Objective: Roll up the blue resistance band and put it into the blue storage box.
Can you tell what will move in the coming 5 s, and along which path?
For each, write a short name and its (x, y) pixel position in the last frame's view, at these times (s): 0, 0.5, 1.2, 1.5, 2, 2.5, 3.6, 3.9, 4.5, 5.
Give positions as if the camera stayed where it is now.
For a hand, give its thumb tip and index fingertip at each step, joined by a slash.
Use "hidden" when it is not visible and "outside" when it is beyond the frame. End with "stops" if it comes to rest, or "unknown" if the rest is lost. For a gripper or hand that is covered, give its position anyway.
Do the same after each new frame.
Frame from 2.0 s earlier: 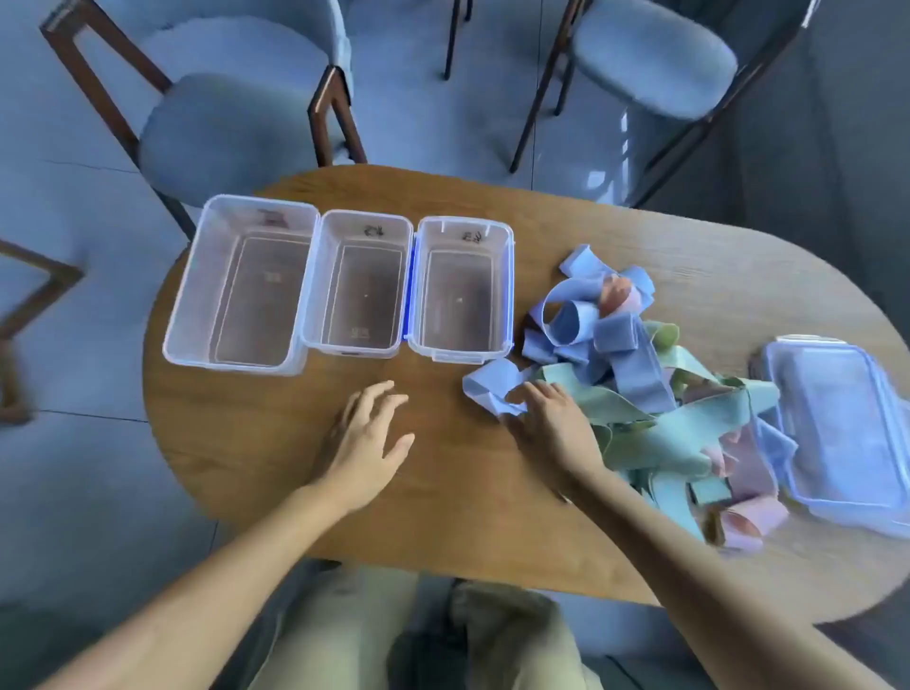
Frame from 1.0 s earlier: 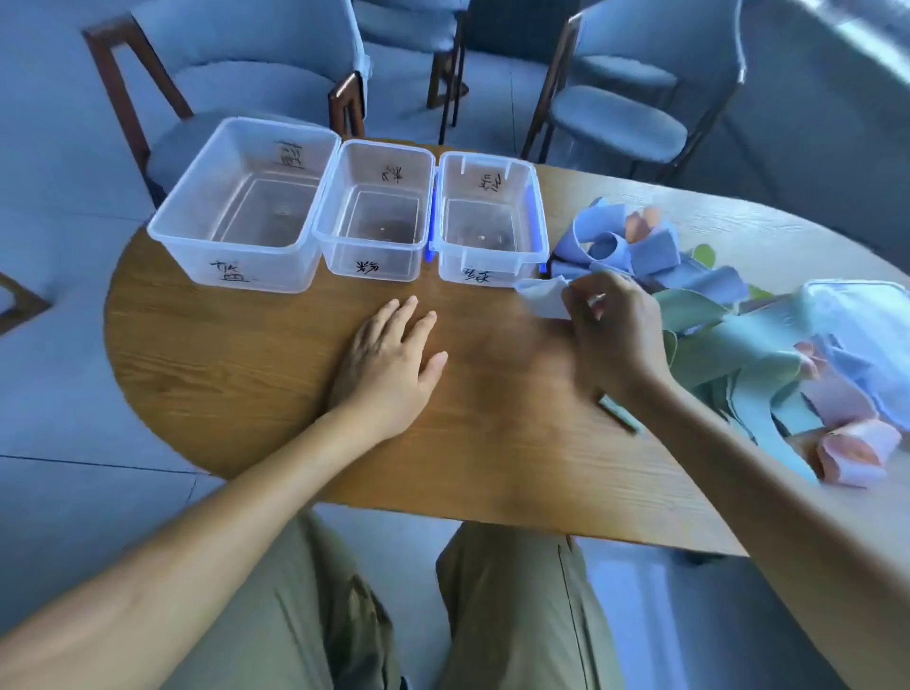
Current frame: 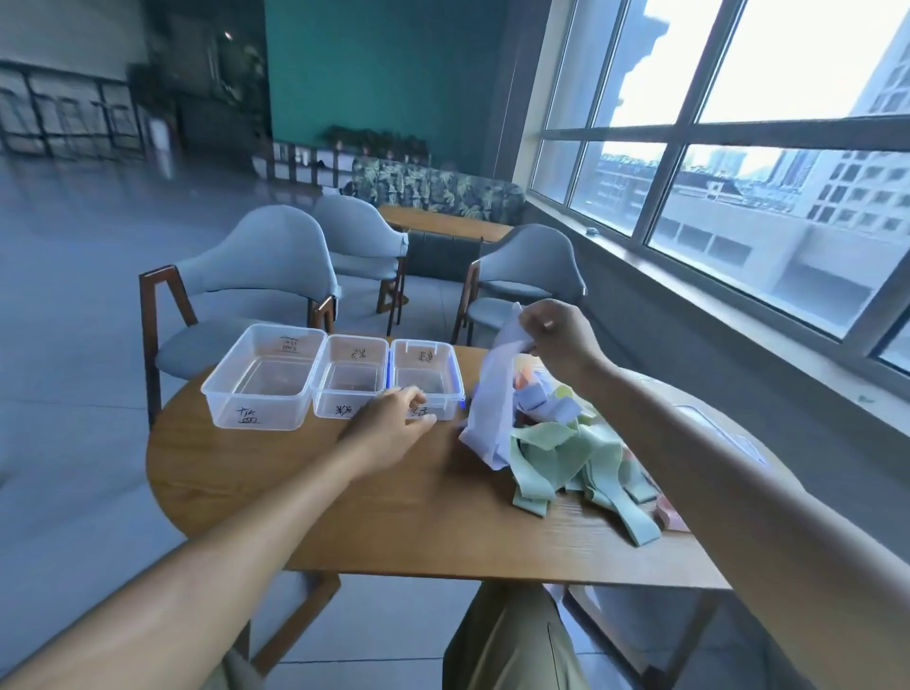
blue resistance band: (493, 391) (474, 398) (452, 391) (409, 446) (400, 448) (414, 460) (405, 493) (404, 494) (400, 491) (406, 480)
blue resistance band: (484, 437) (484, 437) (484, 437) (484, 437) (457, 448) (515, 426) (494, 434) stops
left hand: (433, 415)/(424, 402) (471, 389)/(458, 387) (469, 322)/(465, 331) (418, 357)/(418, 365) (402, 388)/(403, 393) (420, 389)/(418, 394) (408, 415)/(409, 416) (405, 409)/(402, 408) (397, 504)/(383, 496) (396, 570)/(391, 550)
right hand: (523, 316)/(519, 330) (502, 307)/(506, 311) (490, 289)/(490, 290) (472, 432)/(481, 441) (471, 446)/(472, 453) (567, 395)/(565, 389) (443, 384)/(444, 375) (437, 377)/(441, 368) (430, 421)/(427, 418) (435, 409)/(436, 403)

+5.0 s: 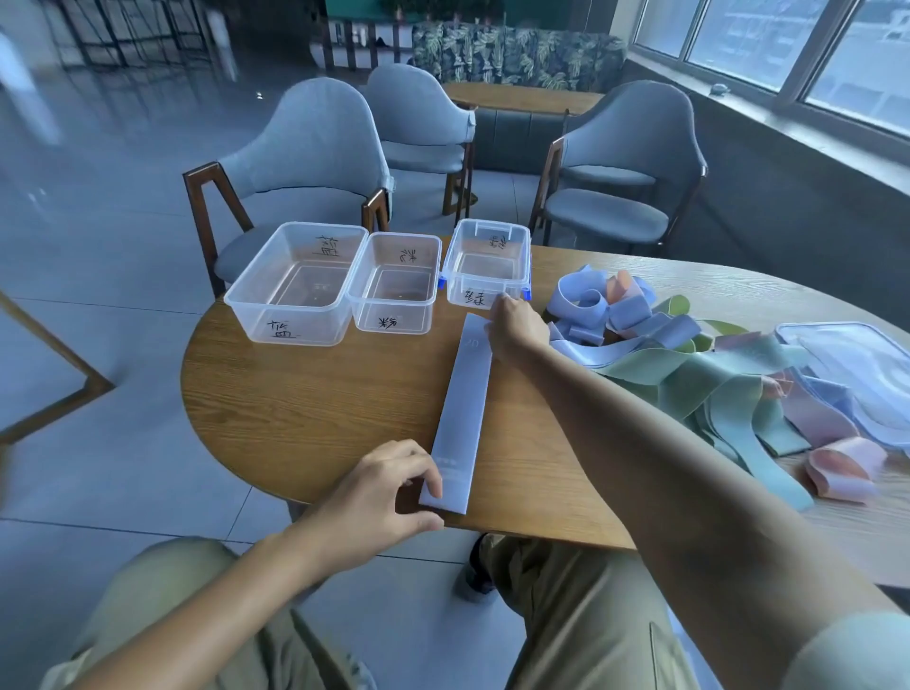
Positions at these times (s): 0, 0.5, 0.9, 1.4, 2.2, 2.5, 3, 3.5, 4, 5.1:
left hand: (444, 523)/(437, 501) (459, 493)/(450, 495) (451, 498)/(444, 493) (446, 495)/(437, 498) (451, 478)/(442, 478) (445, 480)/(439, 482) (442, 493)/(436, 497) (448, 488)/(439, 488) (449, 465)/(439, 471) (447, 463)/(448, 441)
right hand: (501, 323)/(502, 316) (501, 320)/(499, 310) (487, 362)/(485, 363) (471, 493)/(468, 494) (470, 484)/(471, 493) (471, 483)/(470, 480) (477, 483)/(480, 492) (471, 484)/(474, 491) (470, 468)/(476, 471) (470, 444)/(475, 446)

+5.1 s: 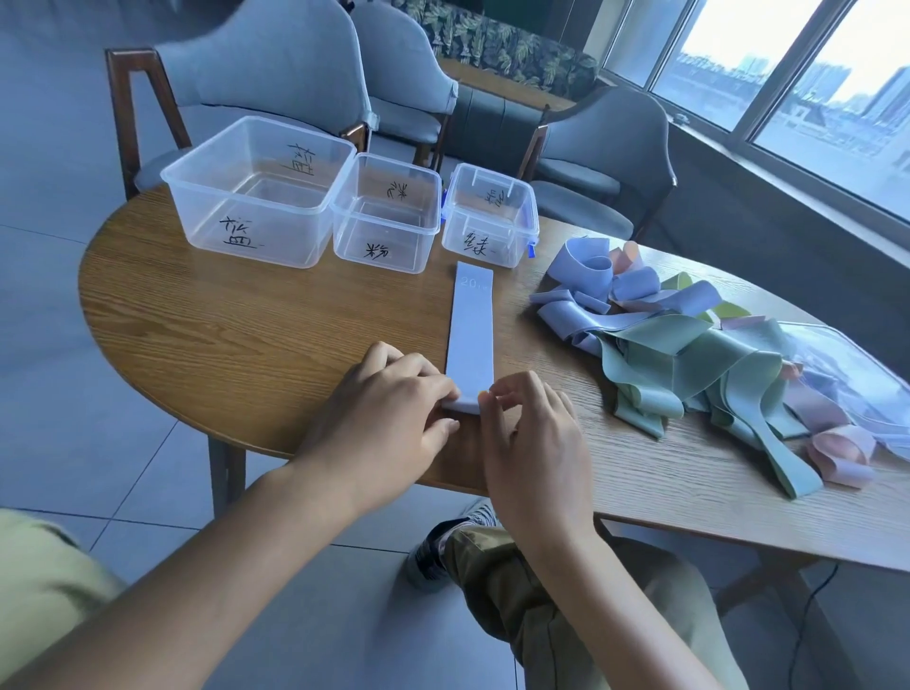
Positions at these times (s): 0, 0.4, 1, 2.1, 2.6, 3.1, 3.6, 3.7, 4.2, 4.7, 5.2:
blue resistance band: (471, 346) (468, 340) (465, 332) (465, 315) (464, 307) (465, 299) (468, 310) (468, 318) (475, 367) stops
left hand: (458, 413)/(458, 389) (462, 409)/(460, 364) (449, 405)/(438, 363) (445, 410)/(432, 362) (445, 405)/(431, 364) (443, 408)/(432, 363) (446, 404)/(433, 363) (446, 408)/(431, 364) (447, 406)/(435, 352) (460, 410)/(463, 372) (473, 414)/(464, 374)
right hand: (489, 392)/(493, 396) (484, 421)/(488, 392) (480, 403)/(481, 372) (475, 368)/(472, 343) (474, 352)/(468, 324) (473, 342)/(465, 321) (481, 351)/(464, 327) (483, 363)/(469, 336) (489, 410)/(487, 400) (492, 399)/(484, 374) (509, 413)/(506, 378)

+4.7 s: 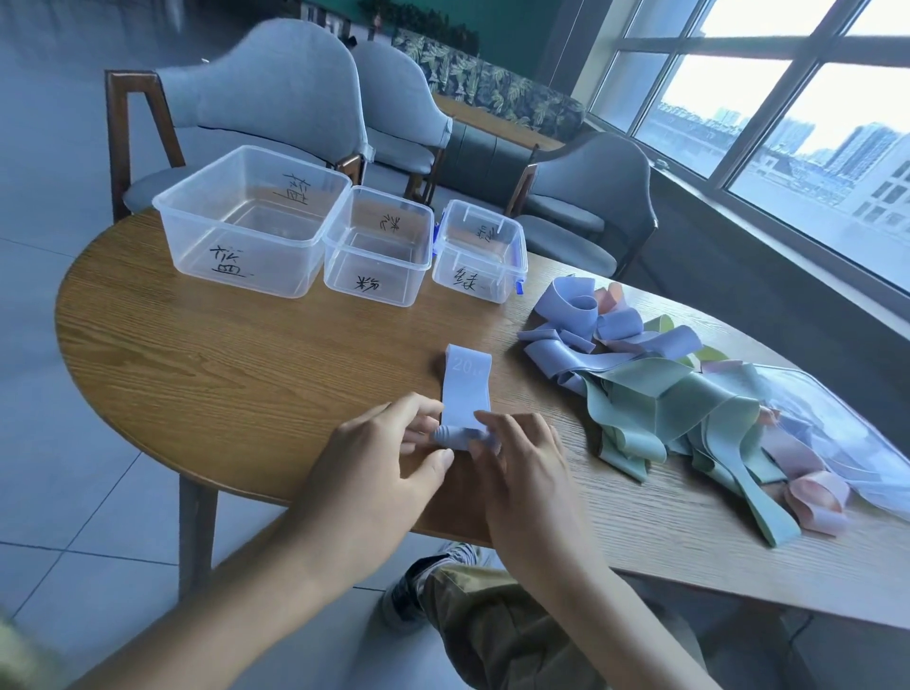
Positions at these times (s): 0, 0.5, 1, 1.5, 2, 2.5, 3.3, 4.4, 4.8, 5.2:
blue resistance band: (465, 403) (469, 404) (468, 403) (466, 404) (464, 395) (462, 385) (461, 373) (461, 355) (461, 347) (460, 337)
left hand: (446, 452)/(451, 414) (459, 457)/(451, 416) (466, 460)/(450, 407) (451, 442)/(444, 414) (423, 449)/(408, 412) (424, 447)/(410, 407) (426, 443)/(412, 400) (427, 447)/(414, 410) (426, 451)/(410, 417) (430, 419)/(418, 384)
right hand: (478, 441)/(471, 414) (495, 456)/(493, 421) (493, 461)/(496, 423) (487, 466)/(479, 435) (470, 451)/(472, 416) (468, 441)/(468, 401) (457, 418)/(460, 377) (464, 379)/(470, 344) (474, 363)/(465, 335) (473, 349)/(464, 325)

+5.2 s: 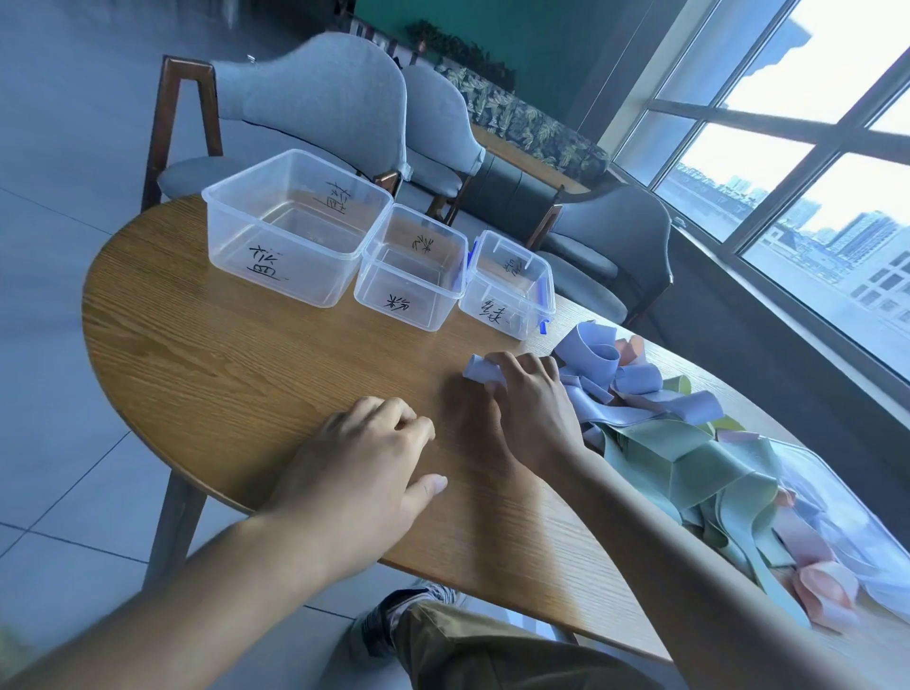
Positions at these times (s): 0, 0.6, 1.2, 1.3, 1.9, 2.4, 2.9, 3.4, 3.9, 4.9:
blue resistance band: (483, 371) (448, 397) (436, 395) (432, 394) (390, 317) (332, 206) (263, 224) (242, 247) stops
left hand: (455, 458)/(444, 418) (432, 414)/(428, 362) (435, 412)/(427, 391) (432, 409)/(422, 391) (346, 399)/(336, 367) (314, 423)/(305, 399) (309, 426)/(299, 410) (305, 420)/(297, 405) stops
right hand: (495, 385)/(488, 360) (466, 404)/(452, 356) (452, 405)/(448, 363) (454, 401)/(443, 367) (407, 298)/(400, 289) (353, 197)/(331, 171) (272, 206)/(262, 190) (244, 229)/(219, 213) (254, 219)/(227, 208) (275, 209)/(252, 206)

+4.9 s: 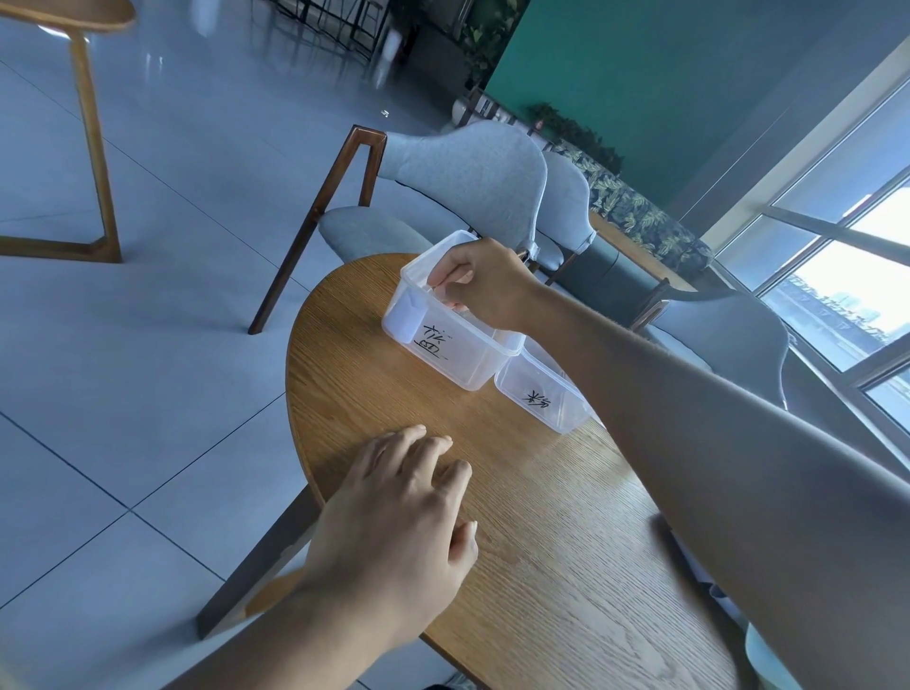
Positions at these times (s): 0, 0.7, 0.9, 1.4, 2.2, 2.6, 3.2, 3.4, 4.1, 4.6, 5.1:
blue resistance band: (742, 502) (742, 502) (742, 502) (742, 502) (742, 502) (742, 502) (742, 502) (737, 486) (735, 479) (715, 604) outside
left hand: (464, 527)/(449, 494) (464, 527)/(443, 499) (465, 528)/(445, 498) (459, 538)/(445, 499) (467, 525)/(450, 492) (471, 528)/(453, 488) (471, 528)/(455, 490) (474, 530)/(456, 493) (468, 527)/(456, 484) (515, 548)/(516, 492) outside
right hand: (451, 292)/(435, 288) (426, 289)/(422, 291) (434, 289)/(417, 289) (432, 287)/(416, 286) (490, 292)/(480, 293) (618, 369)/(608, 370) (674, 519)/(678, 506) (686, 515)/(686, 508) (743, 429)/(738, 438) (668, 603)/(646, 588) outside

